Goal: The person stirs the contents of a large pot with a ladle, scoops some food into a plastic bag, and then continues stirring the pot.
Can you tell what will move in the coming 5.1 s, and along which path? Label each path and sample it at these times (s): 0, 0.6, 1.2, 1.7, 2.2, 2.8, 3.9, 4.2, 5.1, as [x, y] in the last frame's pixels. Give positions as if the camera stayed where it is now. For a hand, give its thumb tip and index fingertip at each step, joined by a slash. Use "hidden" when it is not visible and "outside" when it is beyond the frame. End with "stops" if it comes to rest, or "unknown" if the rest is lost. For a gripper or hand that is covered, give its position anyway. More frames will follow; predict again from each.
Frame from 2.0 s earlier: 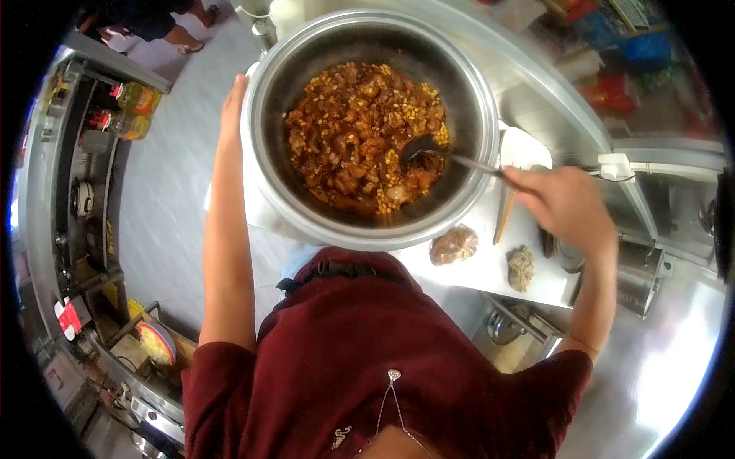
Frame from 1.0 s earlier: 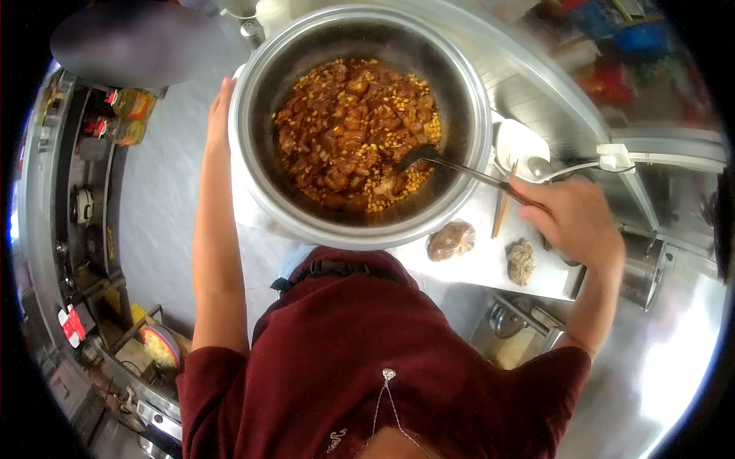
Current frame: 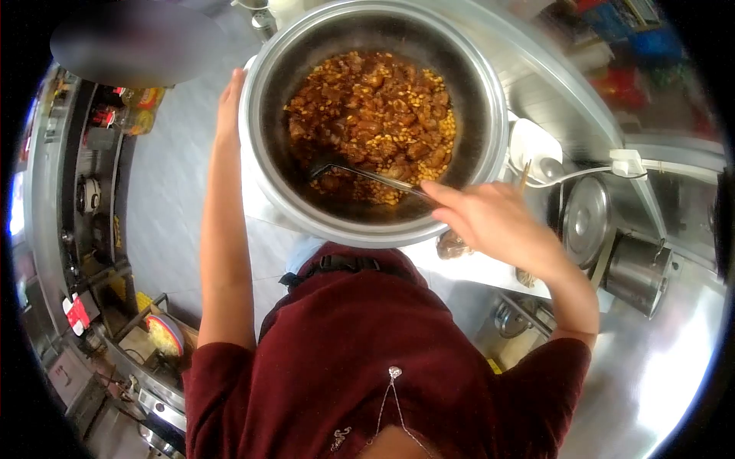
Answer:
metal ladle with brown handle: [385, 180] [413, 108] [466, 109] [464, 134] [432, 85] [443, 80] [432, 135] [465, 175] [454, 169]
right hand: [445, 214]/[437, 186] [464, 156]/[458, 131] [491, 158]/[499, 133] [503, 173]/[502, 153] [473, 133]/[470, 105] [471, 123]/[472, 106] [481, 176]/[478, 150] [515, 221]/[512, 197] [501, 237]/[504, 209]

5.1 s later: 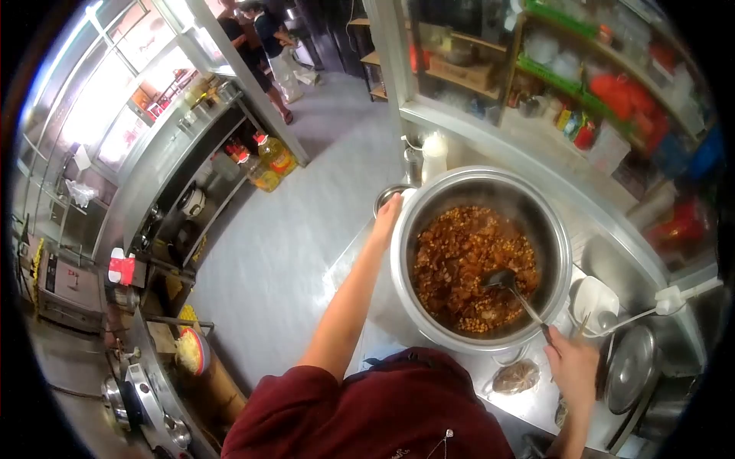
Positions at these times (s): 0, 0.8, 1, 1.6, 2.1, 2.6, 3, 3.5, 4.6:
metal ladle with brown handle: [526, 305] [530, 323] stops
clear plastic bag of brown food: [514, 376] [514, 376] [514, 376] [514, 376] [515, 382] [473, 427] [397, 406] [397, 380] [382, 381]
left hand: [397, 193]/[404, 199] [357, 243]/[366, 247] [347, 273]/[354, 273] [382, 351]/[382, 351] [451, 375]/[452, 373] [445, 406]/[457, 407] [367, 403]/[383, 392] [348, 383]/[361, 368] [326, 366]/[339, 353]
right hand: [548, 353]/[554, 333] [560, 355]/[576, 327] [602, 353]/[617, 332] [529, 396]/[547, 383] [532, 385]/[529, 381] [519, 438]/[506, 436] [441, 414]/[428, 412] [466, 387]/[442, 388] [442, 375]/[417, 383]

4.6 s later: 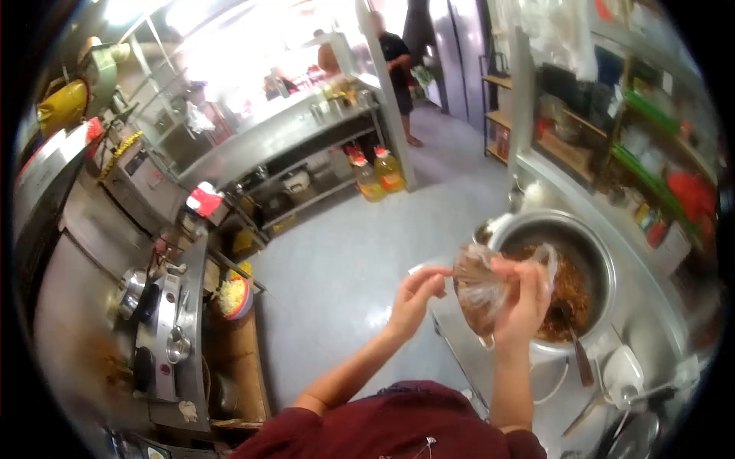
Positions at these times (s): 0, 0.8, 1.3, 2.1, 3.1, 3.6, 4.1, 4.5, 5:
metal ladle with brown handle: [573, 336] [573, 336] [573, 336] [573, 336] [573, 336] [593, 323] [589, 324] [602, 319] [591, 320]
clear plastic bag of brown food: [482, 289] [491, 325] [468, 316] [489, 324] [520, 400] stops
left hand: [438, 277]/[450, 272] [467, 322]/[470, 313] [450, 310]/[460, 300] [458, 303]/[479, 318] [460, 297]/[465, 300] [480, 232]/[477, 232] [471, 234]/[480, 237] [475, 209]/[494, 212] [448, 248]/[456, 251]
right hand: [534, 268]/[517, 273] [533, 335]/[523, 327] [449, 344]/[450, 348] [533, 297]/[522, 297] [589, 394]/[602, 380] [607, 353]/[609, 331] [613, 346]/[611, 328] [622, 346]/[624, 330] [608, 341]/[608, 326]

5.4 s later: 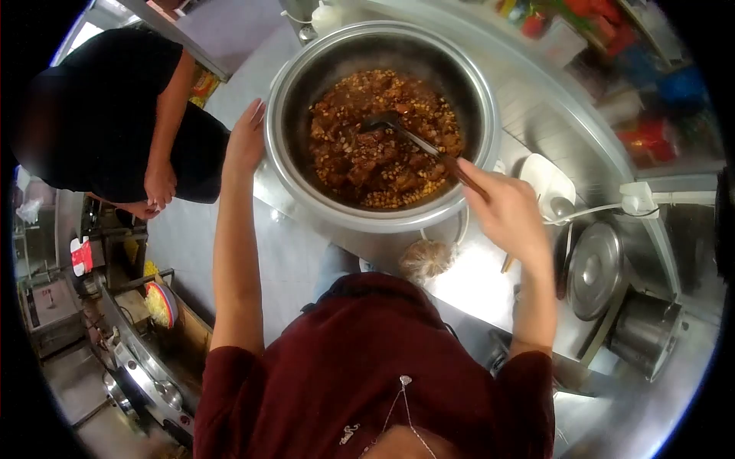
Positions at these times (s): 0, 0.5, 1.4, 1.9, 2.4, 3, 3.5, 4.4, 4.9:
metal ladle with brown handle: [428, 148] [434, 113] [407, 106] [393, 106] [440, 134] [455, 150] [462, 156] [464, 162] [467, 160]
left hand: [254, 105]/[266, 100] [276, 91]/[291, 89] [281, 89]/[295, 87] [285, 85]/[299, 84] [237, 115]/[244, 109] [180, 80]/[173, 60] [257, 157]/[265, 155] [196, 71]/[183, 56] [258, 152]/[278, 151]
right hand: [463, 189]/[458, 162] [462, 145]/[460, 126] [416, 139]/[416, 110] [400, 137]/[401, 113] [476, 187]/[476, 156] [498, 211]/[498, 185] [499, 215]/[500, 187] [500, 224]/[503, 202] [502, 220]/[504, 195]

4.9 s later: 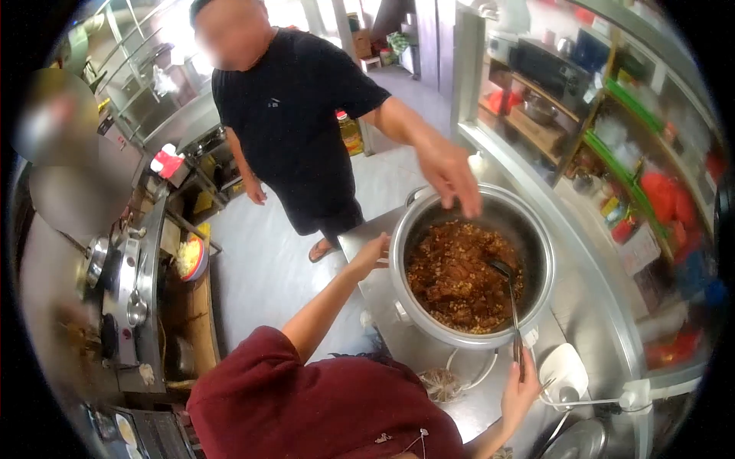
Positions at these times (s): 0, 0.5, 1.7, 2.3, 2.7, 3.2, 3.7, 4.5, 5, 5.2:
metal ladle with brown handle: [514, 316] [515, 311] [519, 287] [528, 258] [467, 272] [503, 330] [504, 252] [526, 324] [508, 281] [517, 253]
left hand: [384, 231]/[394, 241] [379, 248]/[386, 253] [378, 290]/[380, 297] [374, 286]/[378, 292] [365, 285]/[371, 289] [373, 282]/[374, 291] [365, 280]/[367, 286] [367, 278]/[373, 280] stops
right hand: [516, 364]/[527, 348] [519, 357]/[527, 343] [534, 319]/[533, 302] [534, 283]/[538, 282] [497, 299]/[488, 280] [531, 362]/[527, 337] [517, 281]/[519, 266] [553, 359]/[549, 338] [533, 317]/[529, 290] [537, 297]/[536, 271]

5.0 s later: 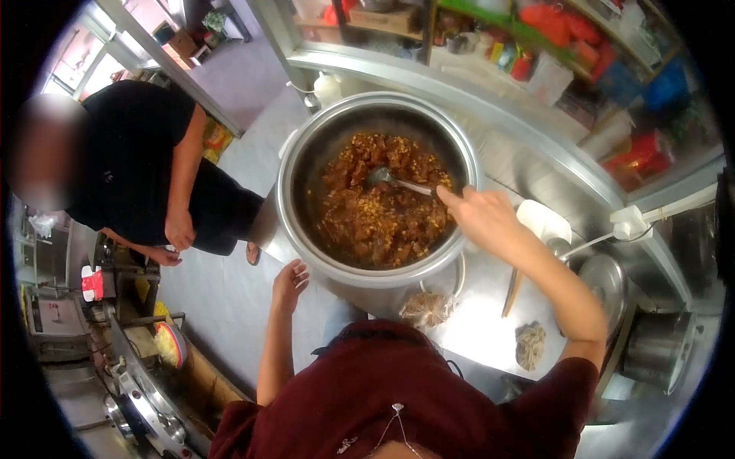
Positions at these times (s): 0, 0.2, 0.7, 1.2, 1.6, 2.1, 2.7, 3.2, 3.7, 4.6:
metal ladle with brown handle: [418, 188] [410, 153] [473, 188] [458, 239] [461, 244] [465, 261] [462, 263] [452, 261] [450, 263] [384, 163]
left hand: [291, 264]/[299, 262] [291, 263]/[300, 260] [291, 263]/[300, 262] [239, 269]/[260, 255] [75, 248]/[105, 172] [239, 165]/[366, 123] [301, 137]/[337, 98] [273, 242]/[301, 239] [249, 242]/[262, 228] [251, 234]/[282, 223]
right hand: [470, 211]/[449, 185] [462, 187]/[444, 160] [524, 223]/[511, 197] [517, 261]/[504, 240] [510, 262]/[496, 238] [516, 279]/[505, 256] [514, 282]/[503, 263] [506, 279]/[496, 267] [505, 282]/[493, 263] [412, 193]/[406, 174]

